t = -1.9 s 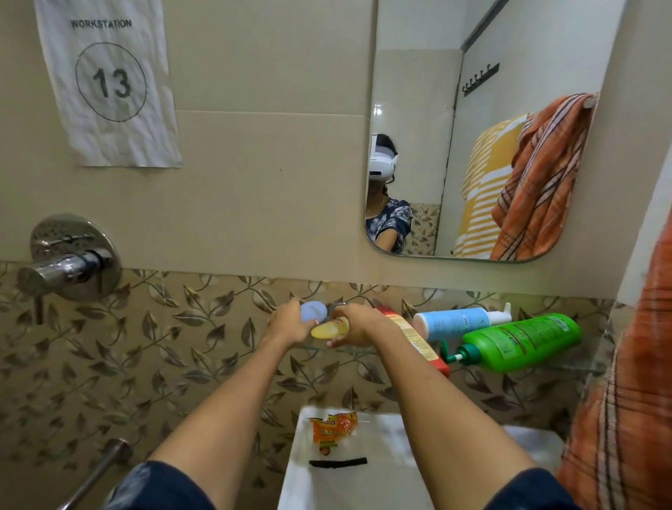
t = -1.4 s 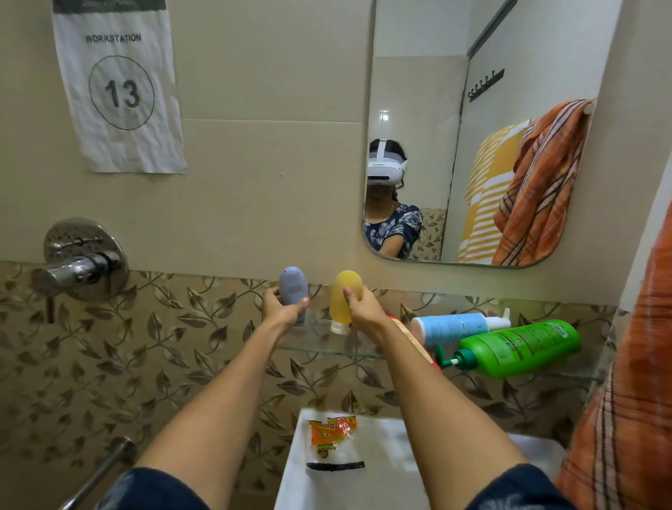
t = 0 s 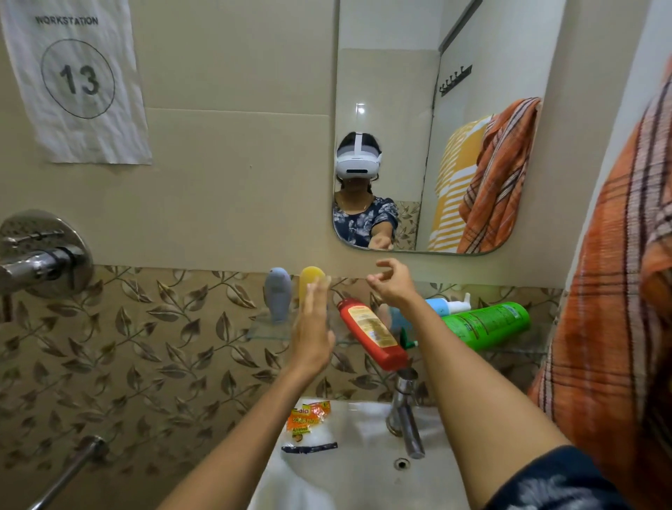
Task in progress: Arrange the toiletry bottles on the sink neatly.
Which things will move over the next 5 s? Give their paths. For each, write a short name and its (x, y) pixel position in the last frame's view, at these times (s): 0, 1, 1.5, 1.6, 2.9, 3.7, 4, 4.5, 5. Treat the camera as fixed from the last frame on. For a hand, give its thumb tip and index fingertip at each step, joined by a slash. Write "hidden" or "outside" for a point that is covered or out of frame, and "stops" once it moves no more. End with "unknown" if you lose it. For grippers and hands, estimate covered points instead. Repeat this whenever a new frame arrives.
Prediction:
red shampoo bottle: (373, 333) (380, 307) (354, 277) stops
light blue pump bottle: (435, 308) (451, 306) (423, 295) (417, 286) (409, 281) (436, 281) stops
large green pump bottle: (481, 327) (481, 327) (481, 327) (481, 327) (481, 327) (467, 332) (469, 332) (475, 292) (471, 280)
left hand: (328, 324)/(324, 270) (369, 313)/(378, 292) (350, 258)/(347, 253) (352, 256)/(350, 252) (355, 270)/(352, 257) (466, 364)/(437, 312) (435, 346)/(433, 316) (465, 292)/(416, 243) (465, 299)/(453, 279)
right hand: (368, 276)/(375, 266) (395, 282)/(411, 290) (386, 282)/(417, 300) (377, 287)/(403, 299) (387, 309)/(410, 287) (475, 363)/(488, 298) (474, 355)/(480, 304) (478, 316)/(480, 290) (472, 277)/(467, 277)

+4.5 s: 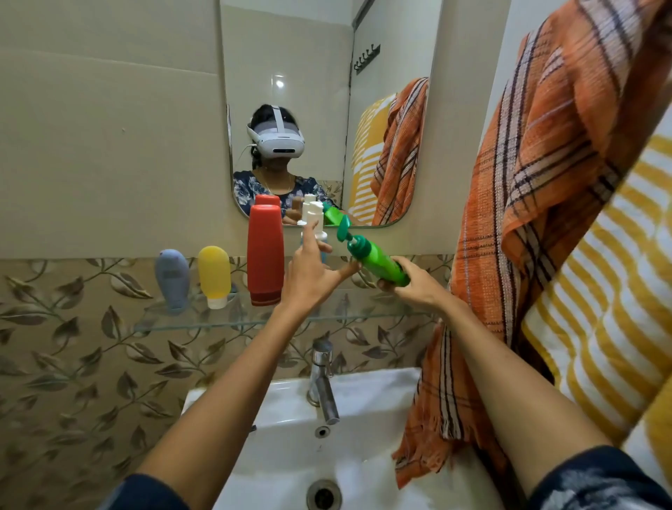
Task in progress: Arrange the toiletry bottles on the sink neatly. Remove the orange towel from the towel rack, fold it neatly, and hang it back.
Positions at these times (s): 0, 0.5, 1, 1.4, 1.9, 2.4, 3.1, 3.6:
large green pump bottle: (380, 263) (375, 251) (371, 247) stops
orange plaid towel: (514, 226) (514, 226) (514, 226) (514, 226) (514, 226) (514, 226) (512, 272) (468, 319)
left hand: (364, 262)/(318, 216) (368, 269)/(358, 252) (367, 269)/(355, 260) (368, 270)/(355, 258) (389, 260)/(359, 234) (418, 263)/(390, 231) (512, 271)/(461, 223) (485, 283)/(470, 253)
right hand: (380, 285)/(383, 260) (374, 248)/(372, 249) (375, 241)/(370, 254) (375, 244)/(373, 258) (391, 232)/(407, 235) (460, 251)/(444, 233) (515, 202)/(504, 203) (460, 207)/(446, 231)

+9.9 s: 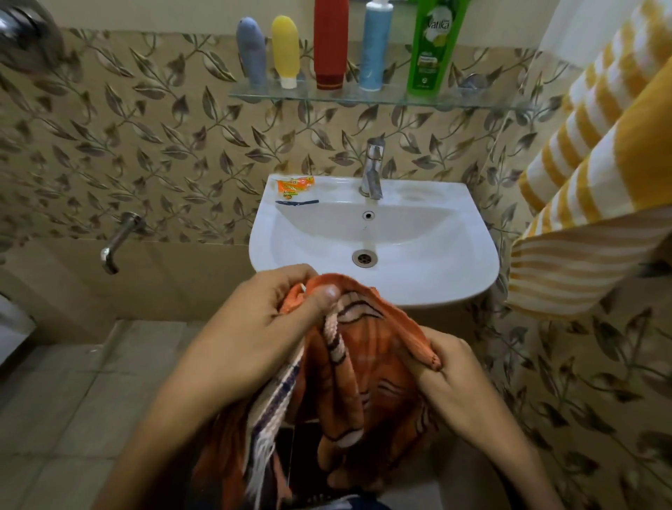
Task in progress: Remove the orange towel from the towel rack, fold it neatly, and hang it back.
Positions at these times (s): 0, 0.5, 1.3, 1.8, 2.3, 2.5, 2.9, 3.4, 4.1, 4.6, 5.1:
orange plaid towel: (346, 384) (343, 433) (333, 416) (330, 391) (331, 430) (331, 411) (326, 405) (317, 393) (316, 413) (317, 433) (323, 421)
left hand: (347, 283)/(336, 302) (385, 362)/(355, 381) (341, 353)/(359, 297) (312, 278)/(312, 282) (361, 355)/(330, 359) (336, 312)/(325, 335) (334, 317)/(335, 333) (309, 290)/(316, 303) (332, 322)/(322, 343) (352, 362)/(341, 376) (343, 367)/(355, 326)
right hand: (395, 349)/(403, 364) (368, 347)/(386, 377) (353, 344)/(368, 379) (375, 344)/(385, 379) (353, 343)/(353, 368) (366, 349)/(372, 381) (373, 360)/(374, 374) (360, 359)/(369, 382) (352, 369)/(359, 383) (343, 365)/(348, 378) (350, 368)/(360, 388)

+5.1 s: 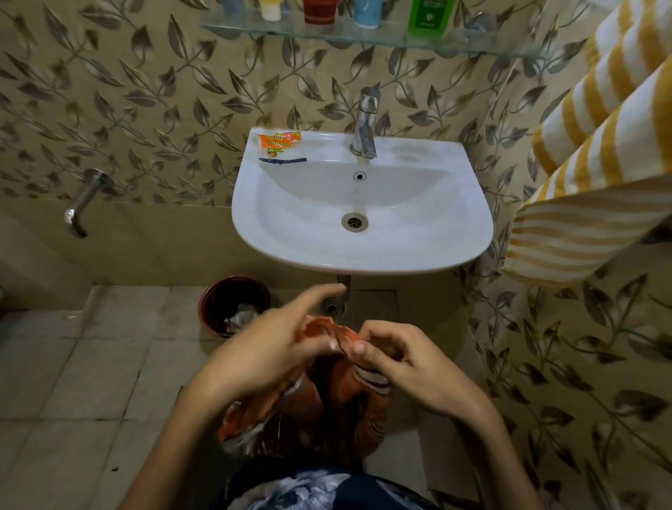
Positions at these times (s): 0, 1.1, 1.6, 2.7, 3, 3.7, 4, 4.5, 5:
orange plaid towel: (320, 394) (319, 397) (324, 414) (325, 421) (320, 408) (331, 395) (336, 401) (359, 395) (376, 379)
left hand: (341, 339)/(353, 296) (311, 327)/(296, 339) (345, 357)/(337, 368) (342, 372)/(353, 360) (322, 349)/(326, 355) (344, 335)/(353, 337) (341, 324)/(355, 334) (374, 362)/(371, 366) (372, 318)/(379, 314)
right hand: (348, 340)/(358, 360) (354, 351)/(367, 374) (336, 341)/(346, 363) (332, 355)/(344, 367) (338, 352)/(345, 356) (360, 324)/(356, 312) (342, 356)/(340, 307) (389, 320)/(374, 306) (405, 291)/(401, 277)

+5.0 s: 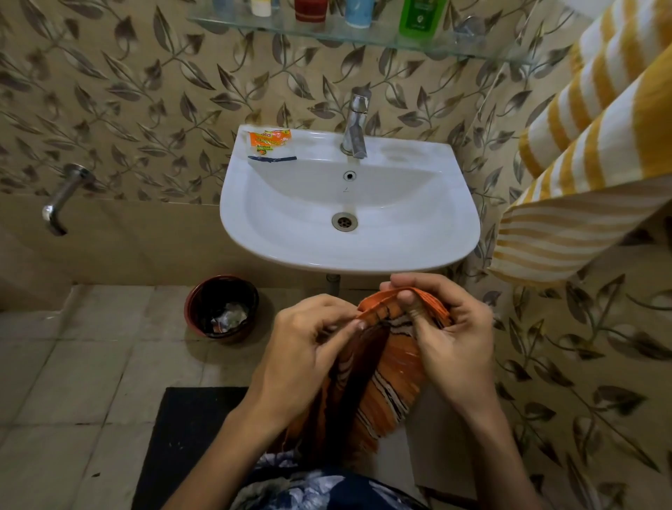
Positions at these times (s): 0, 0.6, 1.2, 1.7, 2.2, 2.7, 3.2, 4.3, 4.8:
orange plaid towel: (368, 379) (371, 359) (372, 334) (376, 330) (372, 361) (393, 354) (371, 356) (384, 351) (372, 364)
left hand: (363, 318)/(370, 314) (378, 319)/(386, 306) (355, 301)/(362, 284) (358, 284)/(363, 291) (374, 301)/(378, 308) (377, 338)/(368, 348) (350, 322)/(355, 329) (342, 334)/(343, 339) (358, 341)/(360, 331)
right hand: (396, 291)/(393, 277) (403, 269)/(399, 254) (413, 254)/(409, 242) (426, 235)/(416, 234) (362, 314)/(374, 321) (420, 258)/(411, 284) (356, 325)/(357, 258) (419, 262)/(414, 269) (382, 328)/(379, 265)

